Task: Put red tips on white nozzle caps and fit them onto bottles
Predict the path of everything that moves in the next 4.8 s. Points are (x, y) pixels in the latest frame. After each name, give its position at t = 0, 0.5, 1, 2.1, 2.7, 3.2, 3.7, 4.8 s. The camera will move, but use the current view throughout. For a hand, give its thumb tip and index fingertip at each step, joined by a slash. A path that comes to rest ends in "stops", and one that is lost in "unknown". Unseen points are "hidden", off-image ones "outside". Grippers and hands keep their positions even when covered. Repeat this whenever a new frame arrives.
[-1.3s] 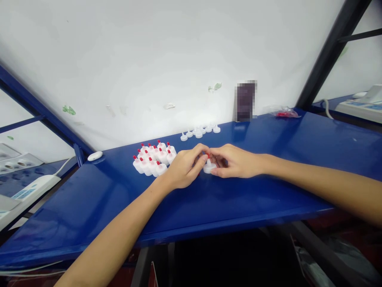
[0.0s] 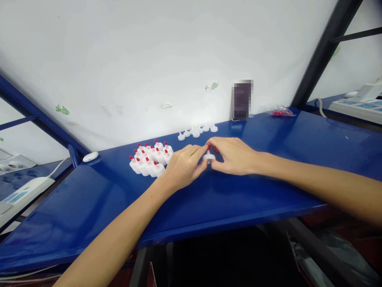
white nozzle cap: (209, 157) (210, 159) (208, 161) (208, 171) (183, 148) hidden hidden hidden
white nozzle cap: hidden hidden hidden hidden hidden hidden (197, 130) (208, 148)
small red tip: (208, 147) (209, 150) (207, 152) (206, 161) hidden hidden hidden hidden
left hand: (207, 159)/(209, 148) (204, 161)/(206, 143) (205, 164)/(208, 149) (203, 174)/(215, 152) (163, 140)/(174, 134) (176, 144)/(182, 144) (200, 174)/(198, 169) (206, 162)/(203, 164)
right hand: (210, 160)/(213, 155) (210, 164)/(212, 158) (207, 165)/(210, 160) (209, 175)/(209, 168) (182, 143)/(191, 147) (180, 141)/(183, 143) (200, 134)/(196, 126) (209, 153)/(208, 147)

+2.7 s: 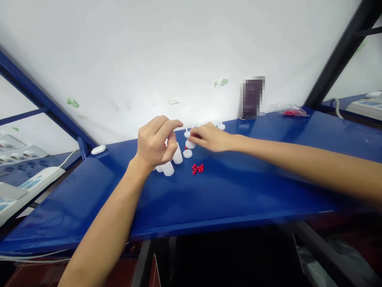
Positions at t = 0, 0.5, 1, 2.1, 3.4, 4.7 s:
white nozzle cap: hidden hidden (203, 127) (214, 146) (215, 153) (218, 160)
small red tip: hidden hidden hidden hidden (213, 142) (216, 152)
left hand: (172, 135)/(183, 129) (184, 140)/(190, 140) (206, 171)/(204, 166) (213, 160)/(209, 162) (214, 152)/(218, 143) (217, 163)/(210, 155)
right hand: (189, 139)/(198, 144) (187, 138)/(190, 140) (206, 131)/(203, 123) (215, 150)/(215, 145) (214, 153)/(215, 158) (219, 163)/(217, 158)

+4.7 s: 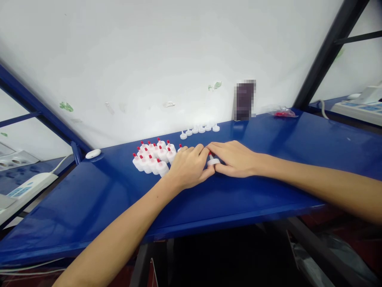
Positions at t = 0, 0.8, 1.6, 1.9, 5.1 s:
white nozzle cap: (213, 161) (214, 157) (216, 170) (216, 169) (180, 147)
small red tip: (211, 153) (211, 149) (212, 160) (212, 160) (179, 142)
left hand: (212, 164)/(205, 156) (210, 159)/(205, 159) (212, 172)/(207, 160) (211, 172)/(206, 162) unknown
right hand: (214, 164)/(212, 160) (214, 161)/(202, 150) (216, 173)/(218, 167) (216, 173)/(219, 168) (188, 143)/(183, 133)

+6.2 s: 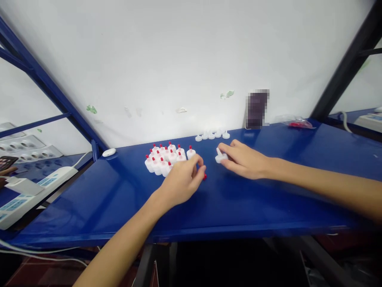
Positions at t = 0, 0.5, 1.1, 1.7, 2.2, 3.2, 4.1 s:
white nozzle cap: (221, 157) (225, 165) (225, 166) (219, 165) (220, 170) (216, 167) (191, 163)
small red tip: hidden (210, 154) (218, 157) (218, 155) (218, 161) (215, 157) hidden
left hand: (204, 167)/(203, 170) (211, 153)/(209, 157) (220, 168)/(220, 159) (215, 167)/(218, 155) (218, 172)/(218, 163) (210, 168)/(217, 158) (185, 147)/(187, 152)
right hand: (218, 161)/(222, 161) (226, 168)/(225, 167) (222, 172)/(229, 172) (219, 171)/(222, 165) (222, 172)/(220, 165) (220, 166)/(217, 168) (195, 160)/(193, 162)

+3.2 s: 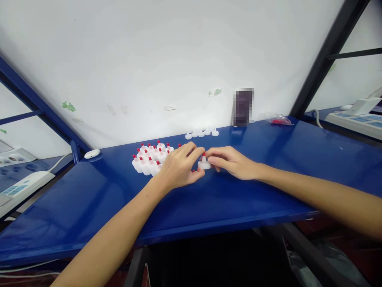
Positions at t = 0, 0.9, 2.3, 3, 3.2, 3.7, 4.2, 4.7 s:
white nozzle cap: (204, 164) (180, 162) (181, 151) stops
white nozzle cap: hidden hidden (203, 153) (207, 164) (207, 163) (207, 165) (204, 163) (203, 162)
small red tip: (204, 155) hidden (179, 145) stops
left hand: (199, 165)/(205, 155) (173, 146)/(175, 150) (194, 177)/(193, 176) (195, 175)/(196, 176) (200, 163)/(201, 161) (199, 158)/(201, 156) (201, 167)/(204, 151) (199, 164)/(203, 154)
right hand: (208, 163)/(205, 165) (184, 158)/(182, 161) (208, 159)/(204, 157) (207, 169)/(198, 158) (205, 168)/(205, 166) (205, 171)/(211, 172) (203, 163)/(208, 170) (203, 167)/(209, 171)

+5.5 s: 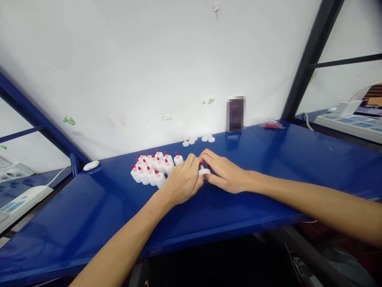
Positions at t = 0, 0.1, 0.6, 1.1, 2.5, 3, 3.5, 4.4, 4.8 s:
white nozzle cap: (204, 171) (204, 171) (193, 163) (177, 158) hidden (178, 159) stops
white nozzle cap: (212, 140) (212, 140) (212, 140) (212, 140) (212, 140) (215, 145) (214, 148) (210, 173) (210, 174)
small red tip: (201, 163) (201, 163) (194, 154) hidden (176, 153) stops
left hand: (200, 173)/(203, 165) (200, 173)/(203, 166) (188, 164)/(192, 153) (182, 157)/(169, 162) (188, 165)/(190, 173) (193, 179)/(193, 180) (192, 181)/(187, 181) (198, 164)/(200, 164) (200, 168)/(203, 167)
right hand: (203, 174)/(203, 170) (204, 174)/(205, 172) (202, 172)/(198, 161) (203, 166)/(202, 167) (211, 152)/(208, 143) (216, 148)/(212, 142) (215, 150)/(211, 141) (208, 178)/(214, 176) (207, 181)/(212, 177)

